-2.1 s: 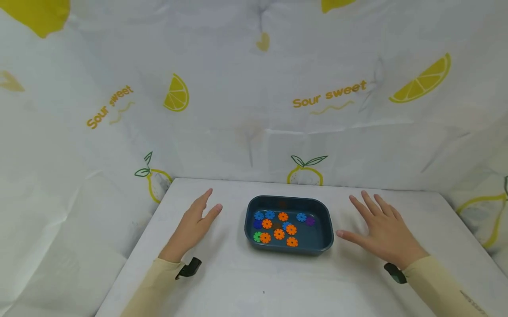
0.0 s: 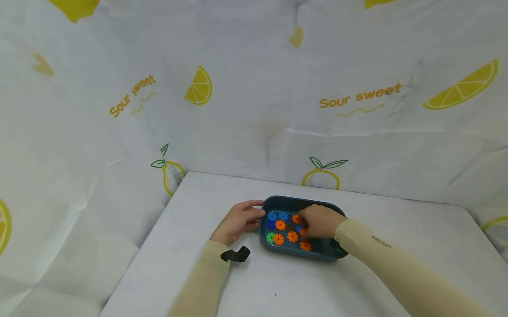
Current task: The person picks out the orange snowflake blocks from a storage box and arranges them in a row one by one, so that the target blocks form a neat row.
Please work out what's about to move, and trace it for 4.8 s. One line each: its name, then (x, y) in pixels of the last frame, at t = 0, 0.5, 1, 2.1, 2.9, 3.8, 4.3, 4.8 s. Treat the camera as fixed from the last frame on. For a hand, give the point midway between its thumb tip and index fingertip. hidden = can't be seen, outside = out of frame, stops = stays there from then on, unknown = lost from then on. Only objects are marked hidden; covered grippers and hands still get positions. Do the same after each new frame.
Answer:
orange snowflake block: (303, 232) (304, 231) (304, 229) (306, 229) (327, 211) (366, 231) stops
right hand: (309, 237) (311, 237) (310, 233) (312, 232) (333, 212) (371, 234) stops

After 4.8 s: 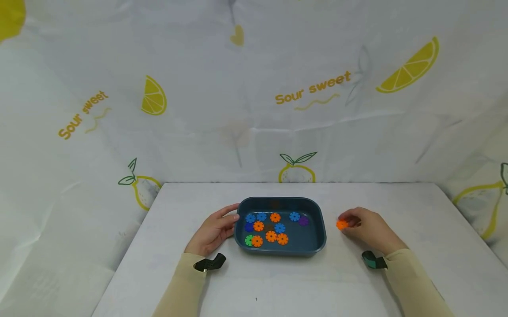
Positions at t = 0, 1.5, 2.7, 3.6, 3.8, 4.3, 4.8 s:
orange snowflake block: (275, 217) (274, 217) hidden (270, 215) (274, 209) (294, 206) (319, 208)
right hand: (348, 227) (277, 218) (276, 220) (275, 218) (276, 213) (298, 209) (325, 209)

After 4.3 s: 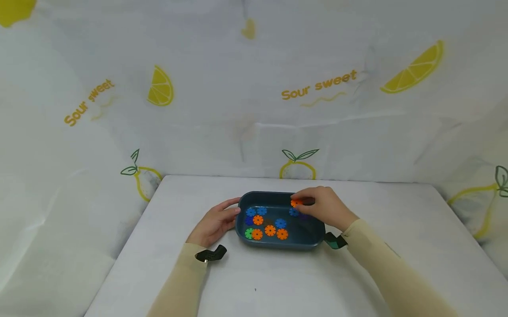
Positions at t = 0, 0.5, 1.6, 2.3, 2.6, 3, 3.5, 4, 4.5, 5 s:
orange snowflake block: (295, 203) (321, 204) (354, 220) stops
right hand: (300, 205) (326, 205) (357, 223) (357, 224) (357, 225) (357, 225) (351, 215) (293, 201) (263, 216) (261, 223)

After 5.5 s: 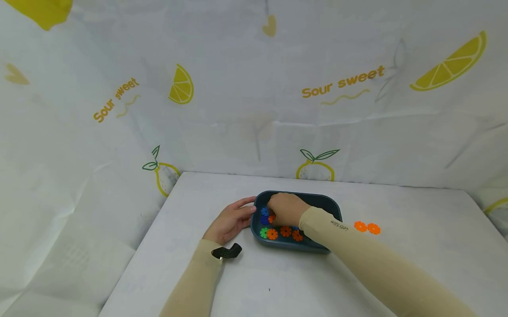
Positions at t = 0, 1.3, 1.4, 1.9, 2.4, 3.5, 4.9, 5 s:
orange snowflake block: (272, 218) (285, 203) (289, 202) (319, 202) (346, 207) (384, 222) (390, 227) (390, 227)
right hand: (278, 222) (289, 206) (294, 204) (325, 204) (353, 210) (391, 226) (395, 232) (395, 232)

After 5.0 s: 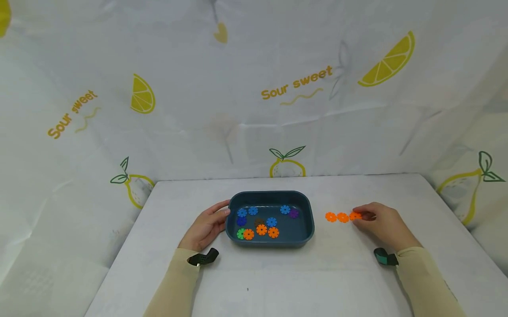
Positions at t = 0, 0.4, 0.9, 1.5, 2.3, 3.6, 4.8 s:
orange snowflake block: (261, 230) (261, 230) (261, 230) (261, 230) (261, 230) (258, 223) (291, 199)
right hand: (360, 219) (360, 220) (361, 220) (356, 211) (261, 218) (262, 226) (297, 200)

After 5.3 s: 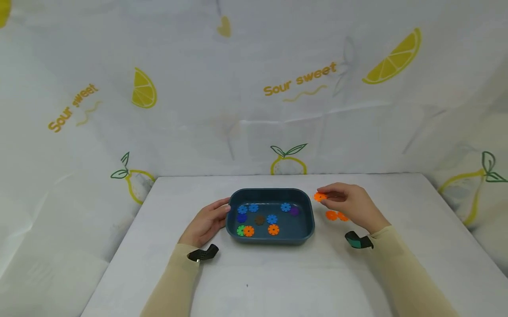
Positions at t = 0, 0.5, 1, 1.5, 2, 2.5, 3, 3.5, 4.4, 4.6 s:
orange snowflake block: (320, 196) (345, 203) (366, 210) (368, 213) (369, 214) (368, 214) (368, 215) (368, 215) hidden hidden
right hand: (326, 198) (352, 205) (370, 212) (373, 215) (373, 217) (373, 218) (374, 217) (374, 217) (314, 191) (282, 197)

